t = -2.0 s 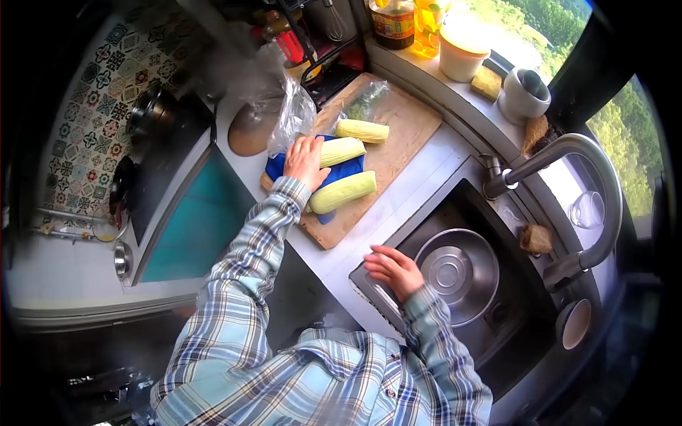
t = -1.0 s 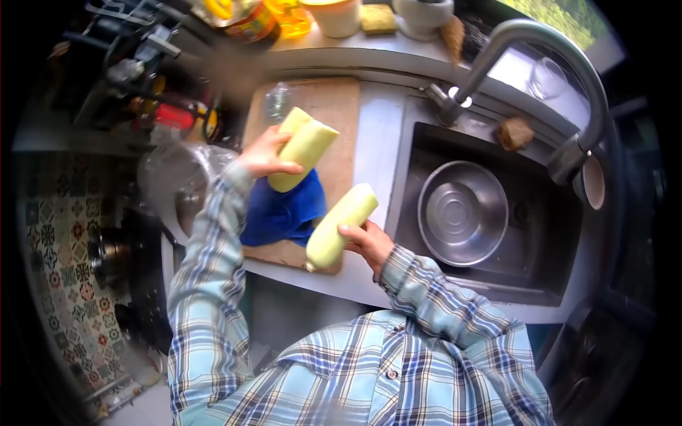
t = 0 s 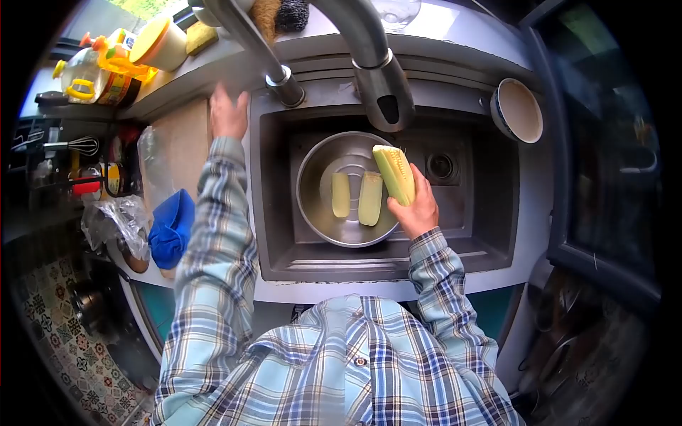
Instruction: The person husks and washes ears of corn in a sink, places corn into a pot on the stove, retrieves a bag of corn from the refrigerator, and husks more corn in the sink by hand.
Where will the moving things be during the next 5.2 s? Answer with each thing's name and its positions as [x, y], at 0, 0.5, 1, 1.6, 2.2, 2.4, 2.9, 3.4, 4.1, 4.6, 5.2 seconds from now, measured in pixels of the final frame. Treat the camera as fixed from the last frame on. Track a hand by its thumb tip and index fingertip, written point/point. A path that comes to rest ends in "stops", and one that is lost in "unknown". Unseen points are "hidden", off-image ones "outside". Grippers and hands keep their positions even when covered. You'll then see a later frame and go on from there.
long ear of corn: [395, 177] [384, 162] [392, 171] [400, 177] [391, 177] [390, 171] [398, 173] [375, 181] [379, 189] [398, 173] [392, 168]
pale green corn husk: hidden hidden hidden hidden hidden [379, 192] [356, 185] [363, 236] [374, 242] [370, 188] [381, 203]
left hand: [242, 92]/[227, 85] [244, 79]/[248, 74] [379, 155]/[388, 151] [379, 164]/[385, 160] [373, 157]/[381, 158] [361, 161]/[368, 159] [333, 185]/[344, 178] [368, 172]/[361, 152] [363, 165]/[371, 166] [363, 175]/[364, 164] [370, 152]/[372, 155]
right hand: [392, 199]/[414, 166] [376, 186]/[399, 149] [382, 191]/[410, 157] [396, 185]/[411, 159] [392, 185]/[403, 162] [391, 181]/[397, 162] [419, 158]/[400, 156] [361, 178]/[378, 155] [368, 191]/[378, 155] [396, 177]/[399, 160] [383, 182]/[396, 160]

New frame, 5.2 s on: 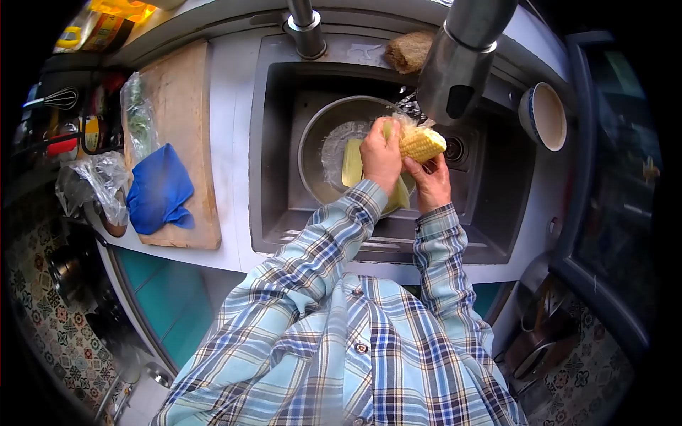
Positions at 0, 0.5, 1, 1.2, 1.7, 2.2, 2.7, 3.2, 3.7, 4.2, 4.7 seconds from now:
long ear of corn: [418, 146] [426, 148] [416, 146] [421, 148] [430, 158] [502, 178] [436, 147] [413, 129] [411, 131] [389, 142] [416, 125]
pale green corn husk: [396, 181] [364, 156] [329, 172] [361, 191] [377, 217] [440, 211] [459, 206] stops
left hand: [395, 123]/[395, 126] [342, 135]/[346, 133] [390, 179]/[379, 130] [399, 182]/[402, 159] [397, 203]/[396, 200] [456, 236]/[465, 219] [402, 112]/[426, 114] [374, 106]/[400, 113] [398, 118]/[399, 120] [357, 88]/[403, 99] [380, 160]/[374, 163]
right hand: [406, 160]/[420, 137] [458, 141]/[430, 128] [450, 138]/[422, 121] [455, 138]/[427, 121] [415, 150]/[424, 140] [497, 172]/[486, 160] [429, 159]/[449, 138] [420, 169]/[443, 142] [420, 164]/[417, 151] [411, 169]/[401, 162] [446, 135]/[406, 148]

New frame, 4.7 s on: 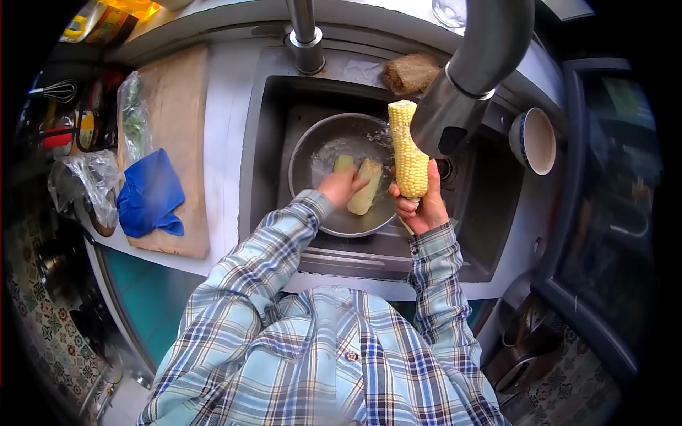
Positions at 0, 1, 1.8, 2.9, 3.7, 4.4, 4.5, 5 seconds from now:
long ear of corn: [408, 151] [401, 165] [200, 121] [168, 98] [167, 117] stops
thick ear of corn: [364, 186] [364, 186] [364, 186] [367, 190] [418, 207] [442, 214] [448, 212] [451, 207]
pale green corn husk: hidden hidden hidden hidden hidden [424, 207] [430, 204] [407, 221]
left hand: [370, 179]/[364, 181] [280, 54]/[257, 38] [196, 69]/[192, 67] [184, 79]/[162, 72] [417, 188]/[415, 178] [417, 198]/[424, 197] [422, 194]/[430, 191] [402, 177]/[407, 184]
right hand: [436, 160]/[396, 171] [403, 196]/[421, 175] [380, 218]/[381, 201] [364, 201]/[373, 174] [405, 217]/[434, 194] [450, 232]/[450, 208] [446, 219]/[454, 202] [462, 210]/[463, 199]

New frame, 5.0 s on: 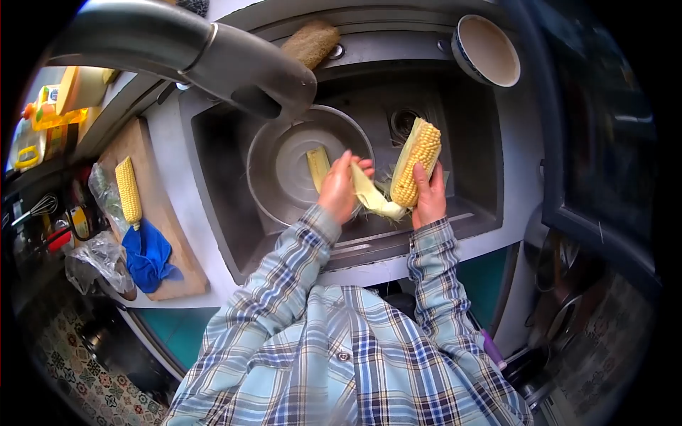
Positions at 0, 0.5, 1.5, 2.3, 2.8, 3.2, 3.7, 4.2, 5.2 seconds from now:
thick ear of corn: [416, 163] [410, 170] [405, 168] [418, 176] [423, 167] [450, 162] [463, 149] [439, 152] [417, 166]
pale green corn husk: [373, 195] [390, 218] [385, 213] [351, 196] [392, 205] [404, 203] [420, 226] [395, 204] [383, 190]
left hand: [348, 152]/[360, 157] [394, 140]/[401, 151] [385, 145]/[390, 149] [402, 144]/[397, 160] [389, 143]/[399, 172] [390, 194]/[383, 203] [449, 198]/[450, 182] [423, 237]/[428, 232] [392, 133]/[418, 142]
right hand: [421, 162]/[424, 149] [425, 171]/[417, 164] [392, 183]/[410, 156] [436, 194]/[426, 153] [456, 154]/[425, 142] [486, 150]/[462, 139] [469, 151]/[470, 138] [434, 162]/[452, 141] [422, 189]/[416, 181]

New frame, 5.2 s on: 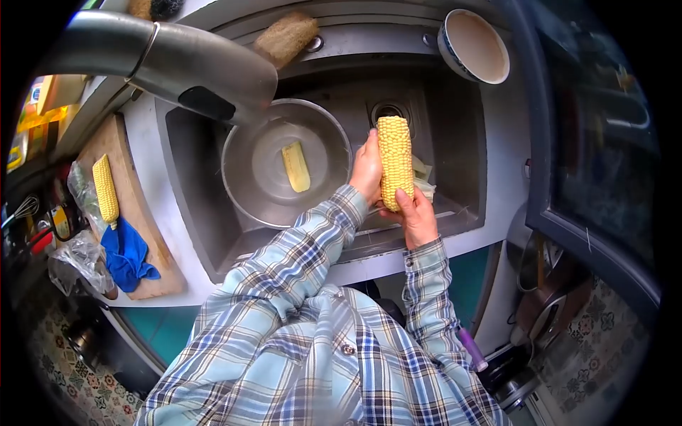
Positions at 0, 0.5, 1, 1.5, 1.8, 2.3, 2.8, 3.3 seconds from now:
thick ear of corn: [395, 163] [437, 165] [422, 167] [414, 165] [411, 179] [267, 171] [286, 165] [284, 178]
left hand: [370, 129]/[397, 138] [400, 145]/[402, 142] [403, 129]/[415, 145] [423, 149]/[414, 141] [402, 151]/[401, 155] [260, 161]/[270, 162] [284, 159]/[279, 170] [268, 154]/[276, 160]
right hand: [400, 187]/[394, 179] [450, 193]/[433, 187] [435, 199]/[419, 187] [416, 204]/[433, 180] [405, 201]/[409, 182] [267, 182]/[273, 171] [296, 161]/[297, 166] [281, 198]/[293, 178]

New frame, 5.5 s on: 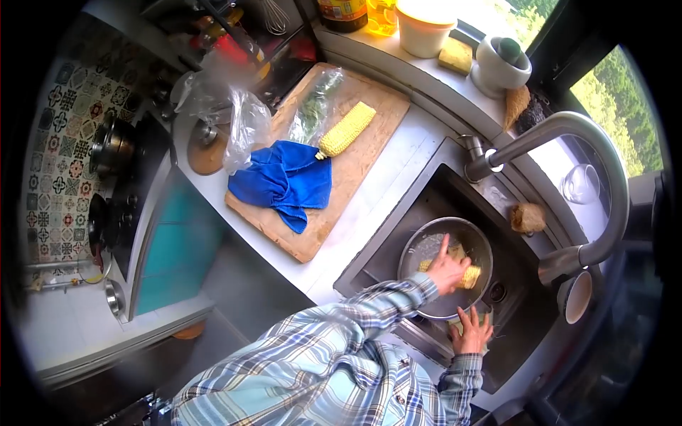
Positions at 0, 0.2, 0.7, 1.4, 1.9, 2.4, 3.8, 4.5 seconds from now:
thick ear of corn: [456, 274] [440, 235] [360, 133] [353, 137] stops
short ear of corn: [458, 255] [458, 255] [458, 255] [457, 270] [485, 300] [487, 302] [486, 314] [489, 319]
left hand: [463, 283]/[464, 255] [438, 254]/[428, 220] [369, 145]/[358, 117] [455, 271]/[447, 258] [476, 301]/[485, 284] [444, 316]/[447, 314] [499, 296]/[499, 297] [507, 297]/[507, 294]
right hand: [458, 327]/[463, 311] [463, 315]/[468, 304] [450, 295]/[460, 281] [441, 280]/[463, 275] [463, 309]/[495, 296] [494, 308]/[487, 296] [492, 312]/[485, 299] [485, 316]/[478, 301]

